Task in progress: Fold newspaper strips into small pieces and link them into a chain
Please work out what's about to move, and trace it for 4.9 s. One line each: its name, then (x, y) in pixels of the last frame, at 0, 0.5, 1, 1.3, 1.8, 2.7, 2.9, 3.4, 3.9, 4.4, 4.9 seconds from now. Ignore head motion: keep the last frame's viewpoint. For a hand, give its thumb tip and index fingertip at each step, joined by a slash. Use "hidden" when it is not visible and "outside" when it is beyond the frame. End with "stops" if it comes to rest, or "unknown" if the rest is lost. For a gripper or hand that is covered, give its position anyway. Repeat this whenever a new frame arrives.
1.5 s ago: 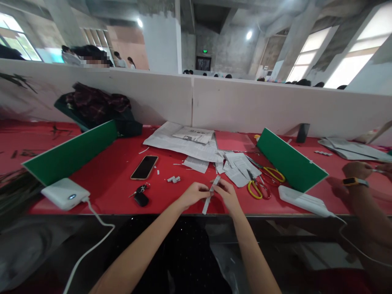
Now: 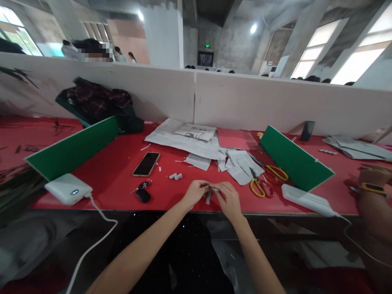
folded newspaper strip: (211, 190) (213, 191) (213, 188) (213, 189) (215, 185) (219, 185) (219, 185) (210, 192) (210, 190) (214, 200) (216, 202)
left hand: (213, 186)/(215, 188) (216, 190)/(217, 194) (213, 182)/(215, 185) (214, 182)/(214, 185) (214, 179)/(214, 180) (210, 183)/(213, 182) (210, 183)/(213, 184) (209, 181)/(212, 179) (213, 185)/(214, 178) (215, 206)/(220, 200) (220, 199)/(221, 204)
right hand: (216, 190)/(208, 186) (221, 183)/(219, 180) (219, 190)/(212, 187) (221, 195)/(212, 190) (220, 191)/(219, 188) (231, 191)/(225, 187) (230, 190)/(226, 185) (211, 200)/(212, 189) (216, 199)/(212, 193) (229, 192)/(224, 190) (221, 188)/(217, 184)

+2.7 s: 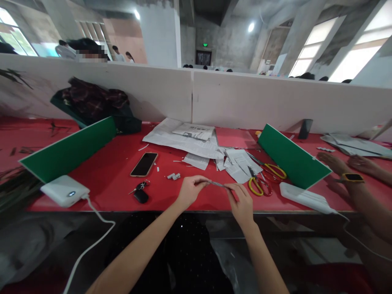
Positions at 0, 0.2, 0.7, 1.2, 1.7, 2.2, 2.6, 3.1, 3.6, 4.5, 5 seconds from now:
folded newspaper strip: (217, 185) (217, 185) (208, 192) (209, 189) (212, 199) (214, 201) (214, 200) (213, 197) (214, 202) (216, 206) (212, 210)
left hand: (208, 183)/(211, 181) (208, 183)/(211, 183) (207, 180)/(210, 178) (211, 185)/(212, 178) (214, 206)/(218, 199) (218, 199)/(219, 203) (219, 195)/(220, 199) (216, 189)/(219, 193) (220, 194)/(220, 198) (220, 201)/(220, 190) (214, 203)/(219, 185)
right hand: (229, 190)/(224, 186) (228, 189)/(224, 185) (209, 199)/(210, 189) (215, 198)/(210, 193) (227, 191)/(222, 189) (219, 187)/(216, 183) (219, 191)/(220, 186) (221, 198)/(213, 195) (220, 193)/(216, 191) (221, 194)/(217, 193) (216, 196)/(216, 199)

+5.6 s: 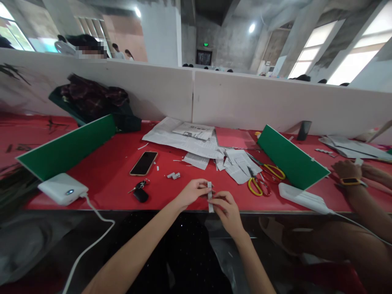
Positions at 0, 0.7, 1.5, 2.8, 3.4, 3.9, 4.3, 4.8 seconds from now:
folded newspaper strip: (210, 197) (217, 195) (215, 191) (213, 188) (217, 195) (218, 194) (218, 194) (214, 193)
left hand: (214, 190)/(214, 188) (217, 196)/(215, 192) (215, 193)/(215, 184) (217, 192)/(221, 191) (215, 196)/(221, 196) (215, 194)/(217, 195) (216, 195)/(218, 192) (211, 193)/(213, 196)
right hand: (214, 205)/(208, 201) (219, 197)/(219, 193) (223, 194)/(221, 194) (218, 197)/(213, 190) (221, 196)/(218, 193) (223, 196)/(221, 195) (221, 195)/(219, 194) (216, 195)/(214, 193)

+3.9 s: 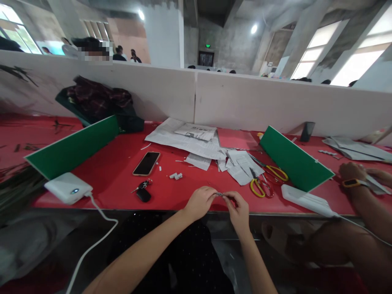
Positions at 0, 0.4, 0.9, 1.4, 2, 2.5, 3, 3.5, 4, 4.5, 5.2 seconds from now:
folded newspaper strip: (220, 194) (220, 194) (216, 193) (216, 195) (207, 164) (192, 181) (199, 183) (204, 188) (193, 191) (210, 179) (209, 177)
short folded newspaper chain: (176, 176) (176, 176) (176, 176) (175, 176) (177, 169) (186, 169) (194, 174) (187, 179) (187, 175) (190, 166) (193, 167)
left hand: (217, 194)/(220, 196) (219, 196)/(221, 193) (213, 194)/(215, 196) (181, 175)/(174, 166) (178, 170)/(176, 171) (192, 172)/(194, 172) (197, 177)/(200, 176) (200, 183)/(204, 176) (192, 172)/(197, 174) (191, 166)/(192, 164) (196, 170)/(197, 166)
right hand: (225, 197)/(223, 195) (224, 195)/(221, 195) (218, 195)/(217, 194) (218, 195)/(216, 193) (206, 165)/(206, 164) (197, 181)/(195, 177) (205, 186)/(202, 182) (208, 188)/(206, 185) (199, 193)/(196, 188) (215, 181)/(214, 176) (213, 180)/(212, 175)

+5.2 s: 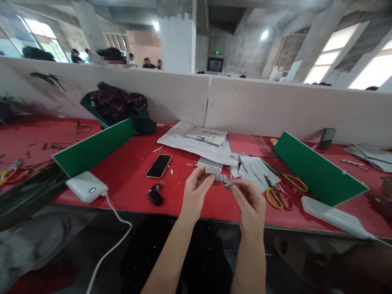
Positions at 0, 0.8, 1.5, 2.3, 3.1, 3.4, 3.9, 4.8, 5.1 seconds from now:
folded newspaper strip: (228, 184) (224, 185) (222, 185) (222, 185) (219, 184) (218, 187) stops
short folded newspaper chain: (216, 173) (215, 176) (217, 178) (216, 179) (214, 178) (215, 180) stops
left hand: (214, 175)/(215, 171) (214, 175)/(218, 167) (215, 177)/(219, 171) (218, 184)/(220, 173) (217, 185)/(217, 174) (218, 187)/(217, 175) stops
right hand: (233, 187)/(232, 181) (229, 187)/(227, 182) (228, 187)/(224, 183) (227, 184)/(224, 182) (221, 186)/(220, 182) (222, 187)/(220, 185) stops

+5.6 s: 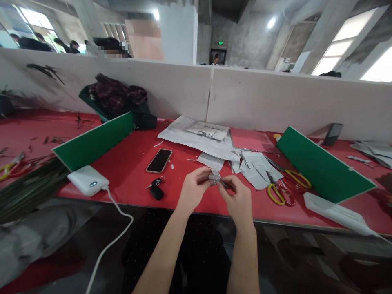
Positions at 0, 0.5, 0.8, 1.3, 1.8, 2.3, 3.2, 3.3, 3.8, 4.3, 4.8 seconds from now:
left hand: (215, 181)/(215, 171) (218, 179)/(220, 172) (220, 181)/(221, 174) (215, 178)/(215, 169) (219, 182)/(218, 169) (217, 182)/(218, 168) (217, 181)/(219, 165) (217, 181)/(219, 165) (213, 178)/(215, 163) (214, 174)/(214, 166) (214, 176)/(216, 172)

